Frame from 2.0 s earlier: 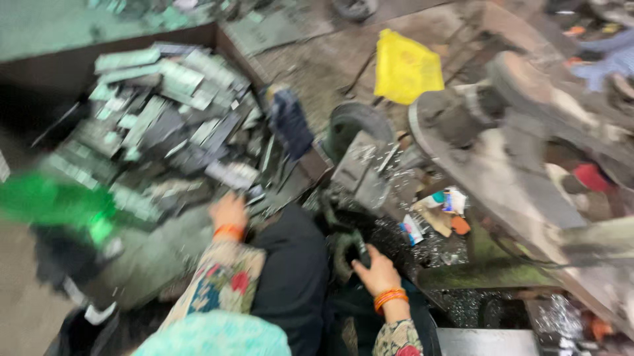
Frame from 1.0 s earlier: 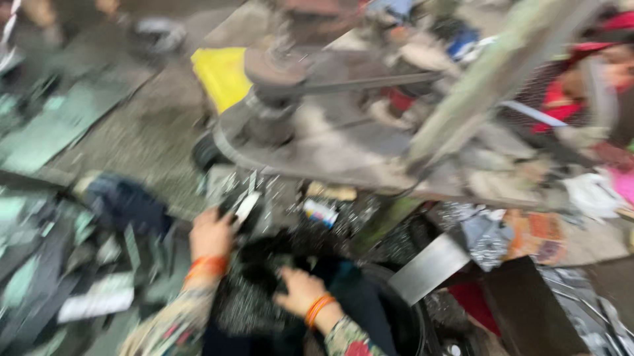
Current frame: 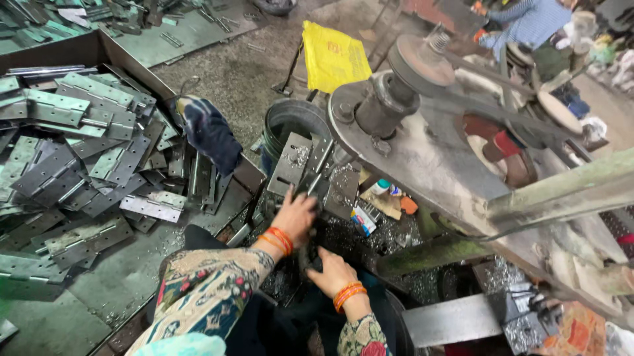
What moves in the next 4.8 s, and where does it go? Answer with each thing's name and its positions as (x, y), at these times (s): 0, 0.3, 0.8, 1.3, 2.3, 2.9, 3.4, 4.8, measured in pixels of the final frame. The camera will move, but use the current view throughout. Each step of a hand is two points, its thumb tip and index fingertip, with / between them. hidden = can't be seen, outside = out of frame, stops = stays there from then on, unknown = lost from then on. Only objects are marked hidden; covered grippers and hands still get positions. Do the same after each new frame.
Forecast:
steel butt hinge: (315, 180) (317, 178) (319, 172) (316, 157) (318, 162) (319, 155) (323, 154) (326, 157)
black drill press lever handle: (317, 261) (318, 260) (307, 283) (309, 277) (310, 278) (311, 274) (312, 279) (317, 268)
left hand: (307, 229)/(310, 212) (302, 223)/(317, 207) (312, 216)/(317, 201) (310, 190)/(307, 187) (315, 188)/(312, 180) (316, 176)/(312, 171) stops
right hand: (308, 271)/(320, 247) (309, 267)/(321, 244) (298, 294)/(314, 269) (300, 282)/(315, 258) (300, 284)/(314, 262) (302, 283)/(316, 260) (302, 281)/(317, 256) (308, 281)/(323, 253)

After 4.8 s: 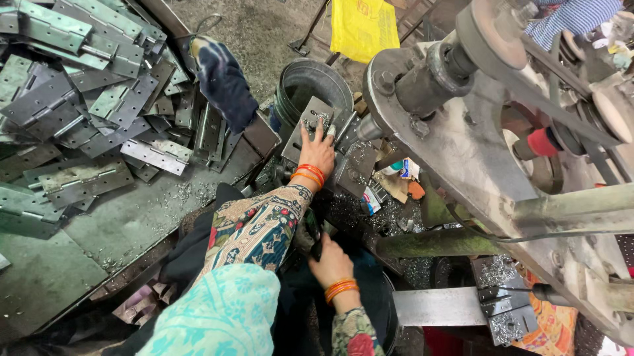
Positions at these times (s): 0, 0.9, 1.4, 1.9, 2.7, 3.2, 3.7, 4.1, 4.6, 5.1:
steel butt hinge: (342, 133) (331, 157) (331, 161) (345, 173) (330, 156) (331, 153) (331, 144) (331, 144) (330, 146) (335, 139)
black drill press lever handle: (317, 247) (318, 239) (320, 240) (331, 250) (328, 236) (306, 263) (314, 252) (314, 248) (302, 267) (318, 245)
left hand: (333, 154)/(328, 148) (319, 194)/(312, 187) (319, 192)/(320, 182) (327, 159)/(329, 147) (316, 185)/(316, 173) (315, 183)/(314, 172) (324, 168)/(320, 162) (319, 169)/(316, 163) (317, 169)/(315, 162) (323, 164)/(323, 161)
right hand: (308, 259)/(325, 233) (312, 249)/(325, 224) (312, 248)/(325, 225) (364, 190)/(369, 184) (321, 239)/(337, 212) (298, 278)/(317, 246) (306, 261)/(323, 231) (306, 259)/(323, 229) (292, 270)/(311, 243) (310, 258)/(324, 228)

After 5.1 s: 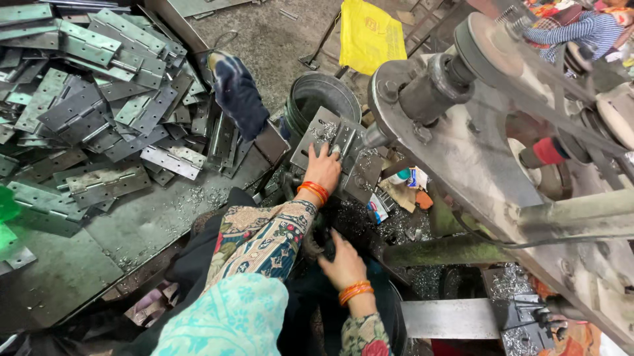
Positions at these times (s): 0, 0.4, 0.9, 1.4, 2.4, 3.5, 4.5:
steel butt hinge: (347, 144) (347, 139) (347, 137) (337, 154) hidden hidden hidden
shiny steel butt hinge: (172, 159) (172, 159) (172, 159) (172, 159) (175, 167) (346, 154) (345, 152)
black drill press lever handle: (328, 248) (315, 263) (317, 271) (328, 245) (338, 241) (330, 244) (318, 265)
left hand: (335, 168)/(334, 166) (337, 171)/(334, 163) (341, 164)/(335, 158) (329, 160)/(320, 151) (196, 175)/(201, 158) (333, 195)/(334, 174) (333, 193)/(340, 177)
right hand: (320, 260)/(334, 231) (305, 269)/(323, 243) (307, 271)/(325, 245) (318, 258)/(333, 231) (328, 249)/(340, 223) (321, 253)/(335, 226) (310, 271)/(328, 244)

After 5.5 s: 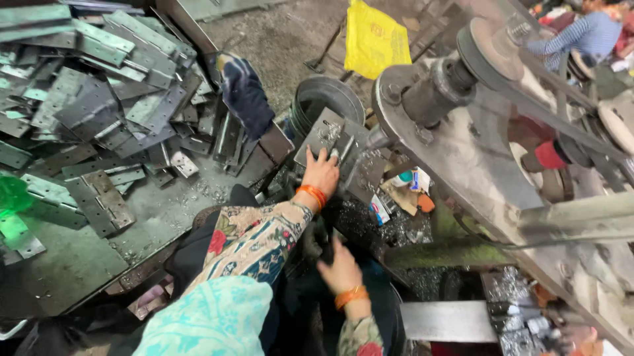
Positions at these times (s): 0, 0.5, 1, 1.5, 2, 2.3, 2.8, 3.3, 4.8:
shiny steel butt hinge: (345, 150) (349, 147) (350, 144) (349, 140) (340, 174) (341, 163) (361, 170) (338, 161) (344, 164)
black drill press lever handle: (327, 253) (315, 268) (322, 255) (323, 253) (330, 245) (333, 242) (339, 254) (339, 254) (323, 262)
left hand: (334, 174)/(332, 170) (337, 172)/(336, 167) (340, 166)/(336, 159) (341, 165)/(336, 157) (324, 199)/(323, 190) (328, 188)/(330, 180) (337, 165)/(335, 148) (334, 196)/(328, 176) (330, 193)/(335, 187)
right hand: (317, 266)/(333, 237) (299, 275)/(319, 249) (313, 265)/(330, 238) (311, 266)/(330, 239) (321, 254)/(336, 227) (328, 243)/(342, 226) (376, 194)/(384, 188) (342, 208)/(343, 188) (312, 269)/(332, 246)

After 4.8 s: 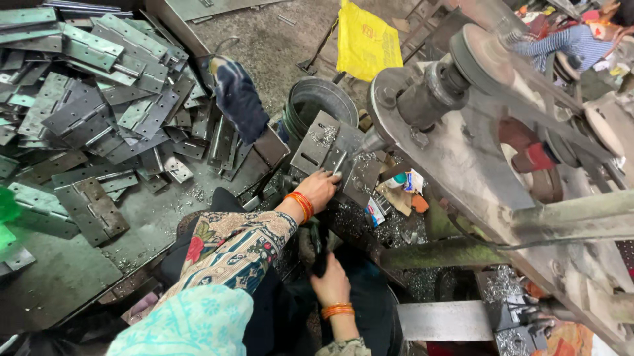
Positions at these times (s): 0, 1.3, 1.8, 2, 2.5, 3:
shiny steel butt hinge: (339, 165) (338, 155) (342, 155) (340, 152) (340, 148) (342, 136)
black drill press lever handle: (320, 263) (325, 248) (318, 264) (327, 246) (311, 268) (318, 257)
left hand: (326, 194)/(330, 189) (330, 177)/(326, 173) (330, 175)/(329, 170) (331, 175)/(329, 171) (333, 178)/(331, 170) (335, 165)/(330, 158)
right hand: (309, 271)/(329, 247) (317, 260)/(332, 233) (307, 267)/(326, 243) (319, 258)/(333, 233) (301, 270)/(321, 247) (307, 266)/(325, 242)

